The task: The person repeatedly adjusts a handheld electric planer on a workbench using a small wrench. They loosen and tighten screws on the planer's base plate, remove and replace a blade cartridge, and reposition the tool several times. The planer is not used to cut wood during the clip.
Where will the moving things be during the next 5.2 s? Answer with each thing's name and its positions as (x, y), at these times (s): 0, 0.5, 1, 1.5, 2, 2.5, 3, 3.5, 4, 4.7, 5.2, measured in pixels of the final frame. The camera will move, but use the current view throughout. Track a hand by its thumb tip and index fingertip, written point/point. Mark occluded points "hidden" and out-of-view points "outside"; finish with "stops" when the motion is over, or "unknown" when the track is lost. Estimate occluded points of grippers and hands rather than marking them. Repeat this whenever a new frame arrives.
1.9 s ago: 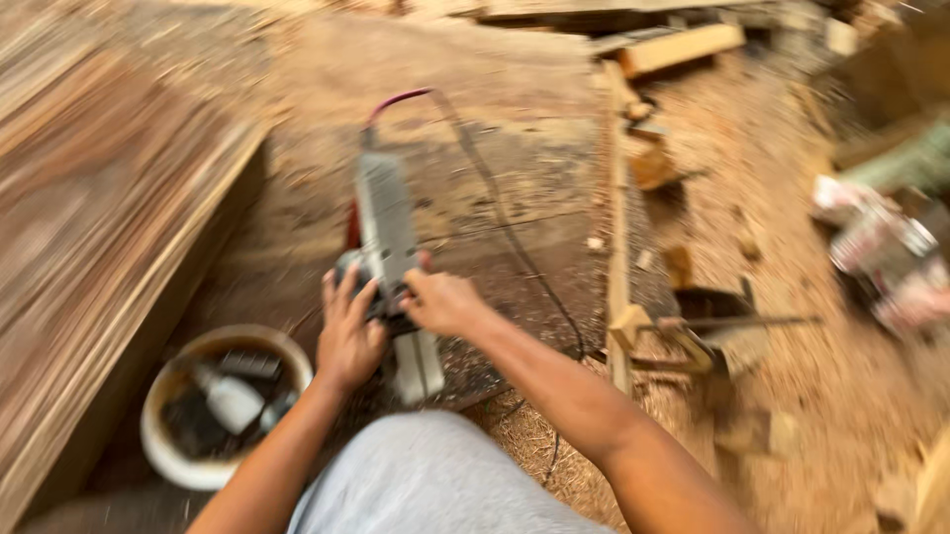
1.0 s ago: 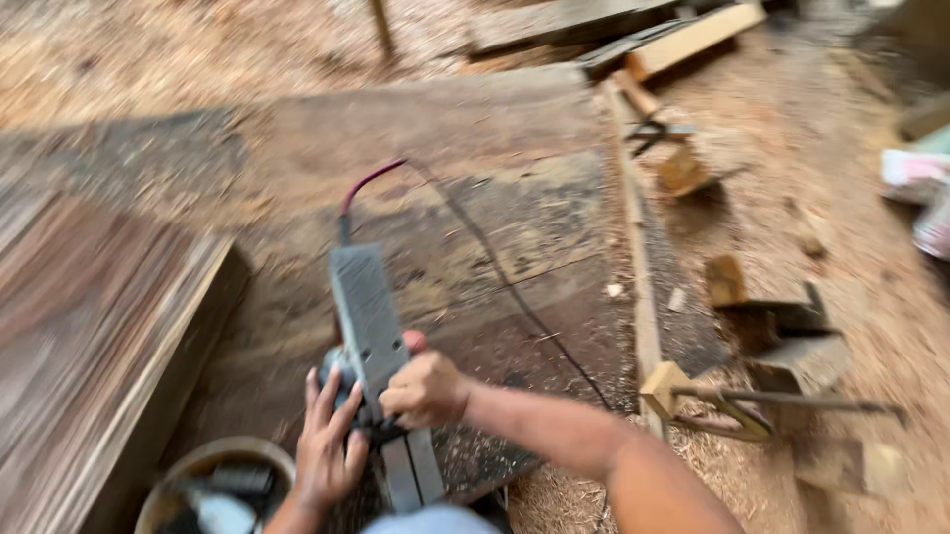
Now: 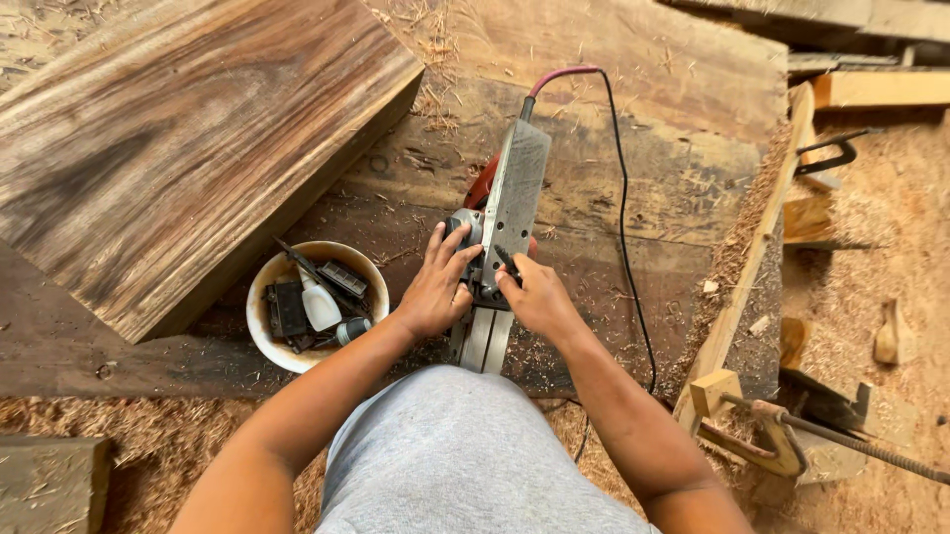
small black T-handle wrench: (506, 263) (499, 257) (496, 274) (498, 284) (497, 285) (514, 287) (533, 290) (535, 284) (528, 271) (507, 273) (536, 284)
left hand: (462, 291)/(477, 246) (462, 287)/(473, 248) (461, 298)/(481, 256) (459, 305)/(483, 263) (457, 306)/(475, 262) (456, 309)/(475, 266) (468, 305)/(485, 254) (466, 299)/(477, 247) stops
right hand: (498, 274)/(505, 274) (489, 271)/(498, 270) (482, 292)/(506, 287) (492, 305)/(506, 294) (494, 304)/(503, 290) (508, 304)/(508, 298) (538, 290)/(529, 282) (524, 297)/(525, 297) (514, 288)/(512, 289) (501, 292)/(502, 292) (520, 303)/(495, 303)

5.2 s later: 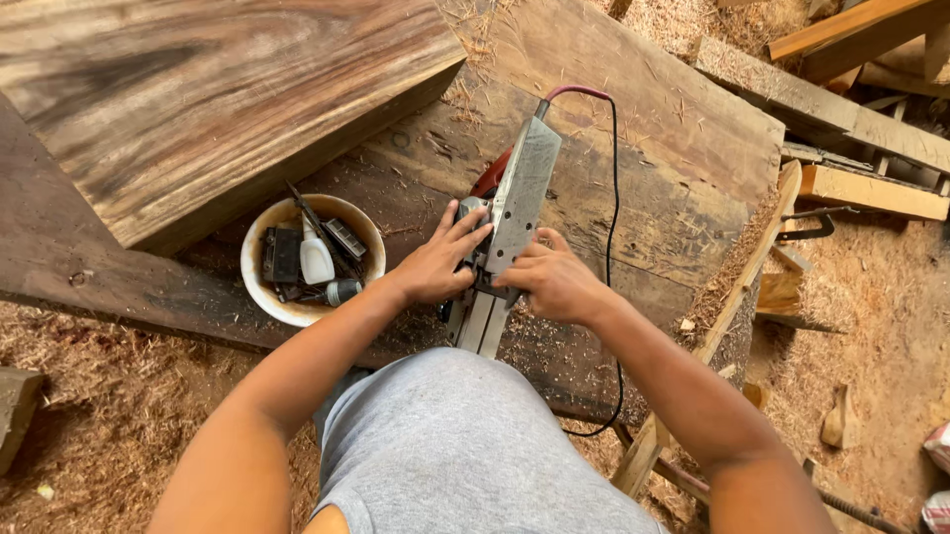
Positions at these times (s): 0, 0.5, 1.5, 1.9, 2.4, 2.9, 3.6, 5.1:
small black T-handle wrench: (535, 272) (561, 288) (533, 265) (527, 266) (516, 270) (515, 268) (515, 266) hidden
left hand: (464, 276)/(484, 228) (468, 271)/(485, 236) (472, 266)/(488, 234) (472, 268)/(489, 235) (460, 274)/(498, 227) (454, 282)/(492, 237) (460, 279)/(483, 237) (462, 282)/(501, 237)
right hand: (519, 284)/(496, 278) (546, 289)/(544, 280) (522, 274)/(528, 271) (518, 259)/(532, 266) (516, 264)/(532, 274) (529, 288)/(530, 287) (501, 277)/(510, 272) (508, 292)/(513, 281)

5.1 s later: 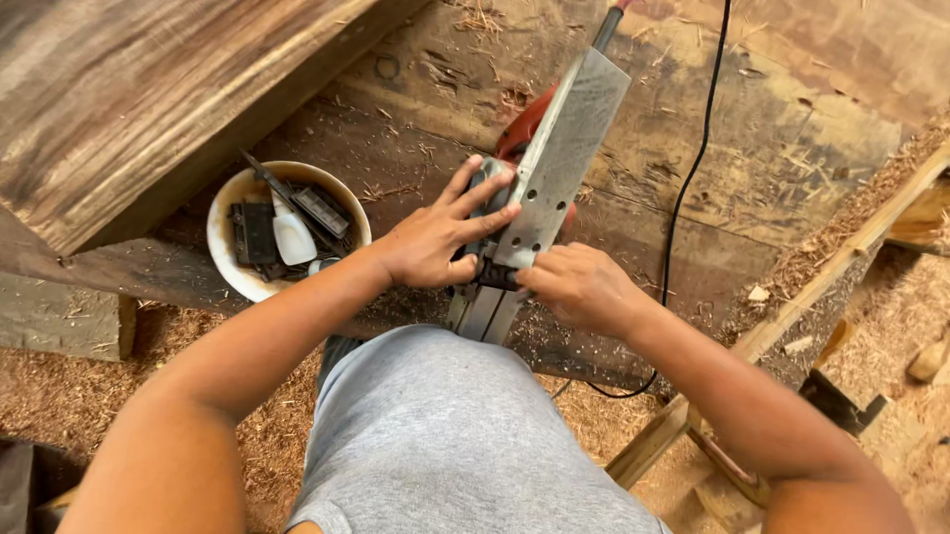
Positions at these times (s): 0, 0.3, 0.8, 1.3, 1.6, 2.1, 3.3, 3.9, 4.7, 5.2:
electric hand planer: (539, 209) (538, 209) (535, 205) (537, 207) (539, 201) (534, 191) (538, 208) (475, 188) (485, 192) (531, 181)
small black T-handle wrench: hidden (536, 256) (527, 230) (527, 237) (525, 240) hidden (596, 329) (531, 262) (572, 267) (555, 245)
left hand: (467, 266)/(519, 209) (468, 271)/(514, 199) (474, 258)/(510, 198) (470, 264)/(515, 204) (467, 261)/(517, 203) (463, 263)/(509, 211) (478, 262)/(483, 255) (458, 246)/(464, 232) (487, 245)/(491, 224) (469, 223)/(497, 183)
right hand: (522, 291)/(529, 277) (520, 265)/(528, 260) (512, 245)/(524, 245) (498, 253)/(526, 256) (500, 263)/(522, 254) (522, 273)/(522, 278) (508, 268)/(507, 258) (522, 286)/(523, 256) (553, 259)/(552, 253) (533, 245)/(539, 238)

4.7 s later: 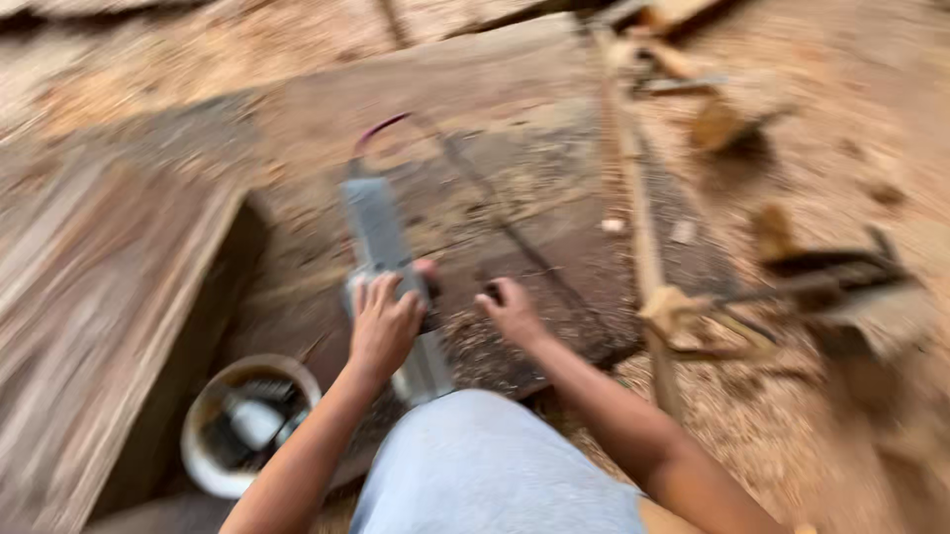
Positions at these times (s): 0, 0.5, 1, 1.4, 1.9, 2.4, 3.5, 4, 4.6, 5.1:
electric hand planer: (390, 283) (418, 260) (407, 266) (389, 284) (391, 279) (393, 283) (397, 279) (391, 272) stops
small black T-handle wrench: (493, 294) (440, 277) (475, 277) (493, 307) stops
left hand: (417, 315)/(410, 301) (398, 311)/(400, 275) (397, 319)/(400, 311) (398, 333)/(387, 322) (397, 328)/(388, 315) (397, 327)/(392, 317) (400, 327)/(390, 315) (398, 324)/(389, 313) stops
right hand: (479, 299)/(480, 298) (436, 291)/(440, 285) (476, 278)/(472, 283) (403, 327)/(412, 321) (413, 329)/(413, 318) (411, 330)/(408, 320) (412, 320)/(418, 312) (422, 318)/(421, 312) stops

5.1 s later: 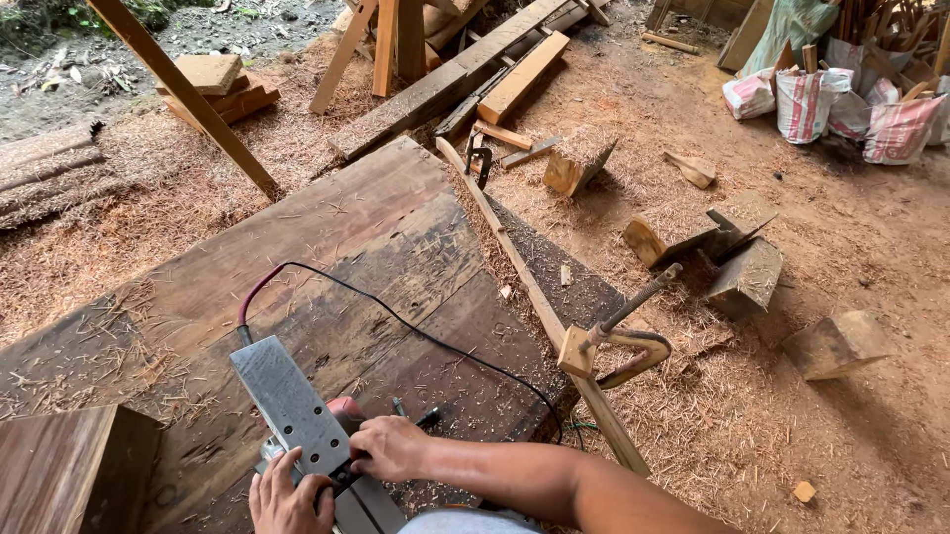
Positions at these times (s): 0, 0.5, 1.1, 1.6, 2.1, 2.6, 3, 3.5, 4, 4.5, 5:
right hand: (357, 468)/(358, 457) (360, 467)/(360, 457) (356, 472)/(355, 461) (356, 471)/(348, 470) (359, 474)/(352, 468) (362, 474)/(354, 466) (345, 483)/(338, 478) (345, 486)/(344, 476) (346, 485)/(345, 475) (352, 475)/(352, 465) (360, 472)/(353, 466)

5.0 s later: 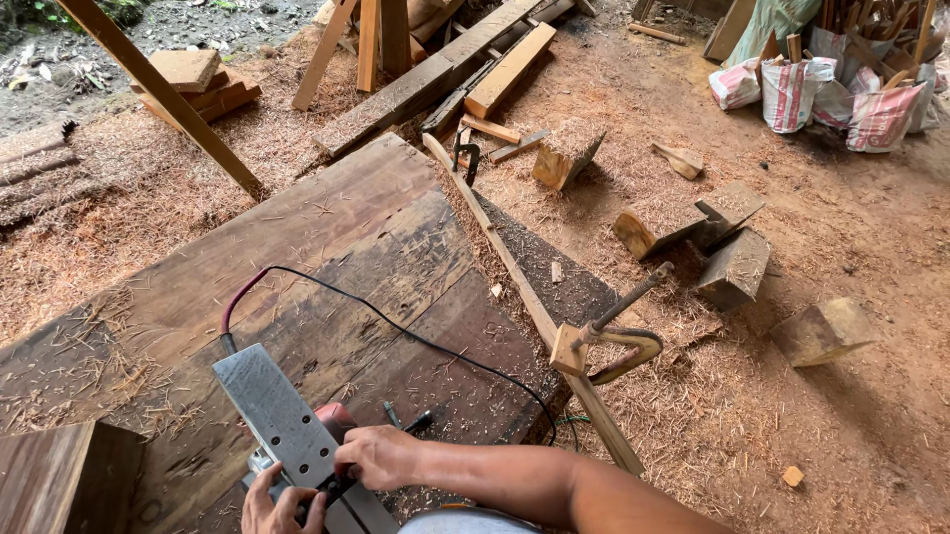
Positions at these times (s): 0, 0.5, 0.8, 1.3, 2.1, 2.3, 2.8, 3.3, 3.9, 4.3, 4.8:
electric hand planer: (295, 444) (295, 444) (293, 447) (297, 445) (314, 432) (320, 416) (315, 413) (322, 414) (309, 411) (301, 417) (322, 409)
left hand: (324, 496)/(309, 494) (326, 497)/(309, 494) (325, 499)/(308, 498) (324, 500)/(314, 488) (343, 475)/(324, 469) (342, 469)/(329, 462) (343, 465)/(327, 458) (346, 465)/(329, 464) (323, 464)/(306, 467) (312, 465)/(297, 463) (325, 460)/(309, 455)
right hand: (347, 479)/(340, 473) (346, 479)/(346, 468) (344, 481)/(345, 470) (336, 488)/(339, 473) (348, 464)/(342, 457) (359, 447)/(349, 441) (362, 440)/(355, 435) (363, 451)/(348, 442) (352, 445)/(349, 438) (345, 442)/(347, 428) (362, 425)/(361, 413)

